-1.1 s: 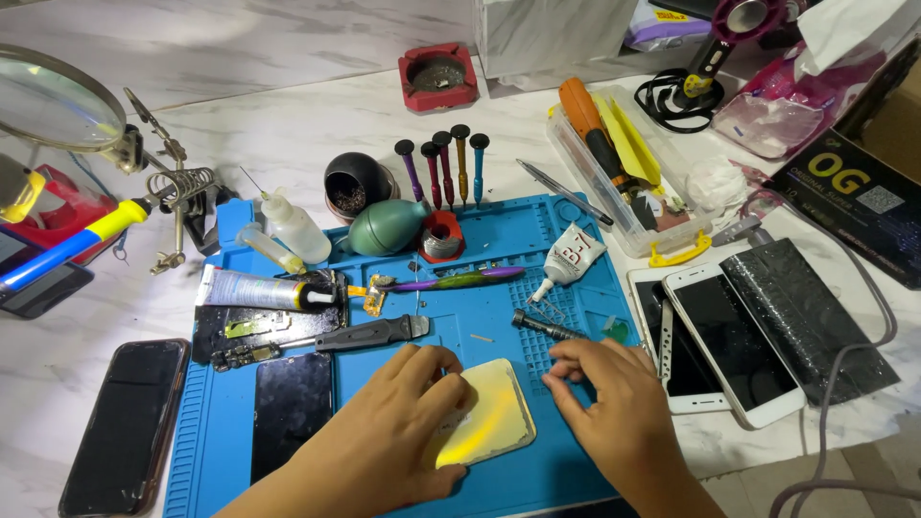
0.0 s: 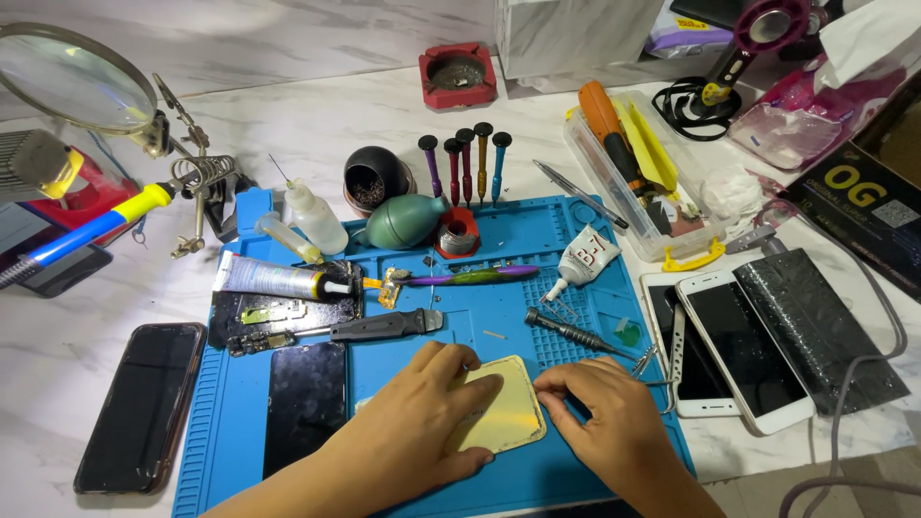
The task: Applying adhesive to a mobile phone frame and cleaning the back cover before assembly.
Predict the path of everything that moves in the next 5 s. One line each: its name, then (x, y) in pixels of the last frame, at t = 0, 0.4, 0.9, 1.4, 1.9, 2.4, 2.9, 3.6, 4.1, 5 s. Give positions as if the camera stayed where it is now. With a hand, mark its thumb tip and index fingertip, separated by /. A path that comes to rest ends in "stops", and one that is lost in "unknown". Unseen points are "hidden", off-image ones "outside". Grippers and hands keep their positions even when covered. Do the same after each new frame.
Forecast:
pale yellow smartphone with black screen: (468, 413) (437, 441) (443, 424) (452, 420) (456, 422) (451, 422) (449, 424) (445, 410) (455, 412) (432, 364)
left hand: (492, 462)/(498, 388) (400, 394)/(420, 367) (347, 435)/(338, 399) (348, 430)/(341, 412) (361, 429)/(347, 420) (388, 418)/(393, 418) (396, 424)/(415, 404) (438, 468)/(466, 386) (443, 471)/(467, 393) (355, 405)/(397, 368)
right hand: (543, 395)/(537, 389) (570, 375)/(538, 359) (550, 377)/(545, 360) (528, 443)/(528, 359) (522, 450)/(524, 360) (530, 405)/(527, 350) (483, 457)/(477, 391) (550, 356)/(534, 343) (535, 450)/(479, 367) (504, 338)/(485, 324)

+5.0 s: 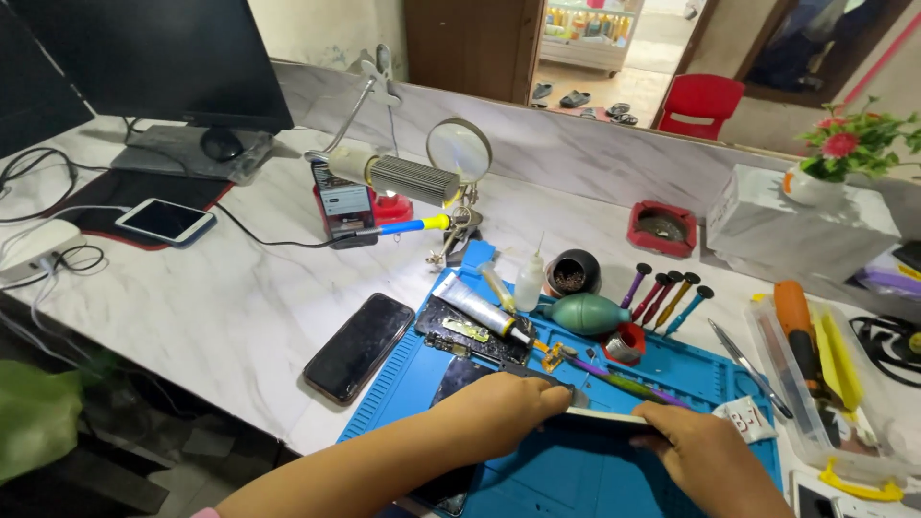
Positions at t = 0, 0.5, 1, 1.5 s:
pale yellow smartphone with black screen: (593, 419) (466, 321) (282, 316) (308, 318)
left hand: (520, 417)/(561, 408) (432, 352)/(439, 327) (241, 314)/(254, 339) (494, 439)/(487, 372)
right hand: (640, 439)/(628, 419) (642, 416)/(661, 341) (644, 426)/(641, 381) (637, 434)/(631, 395)

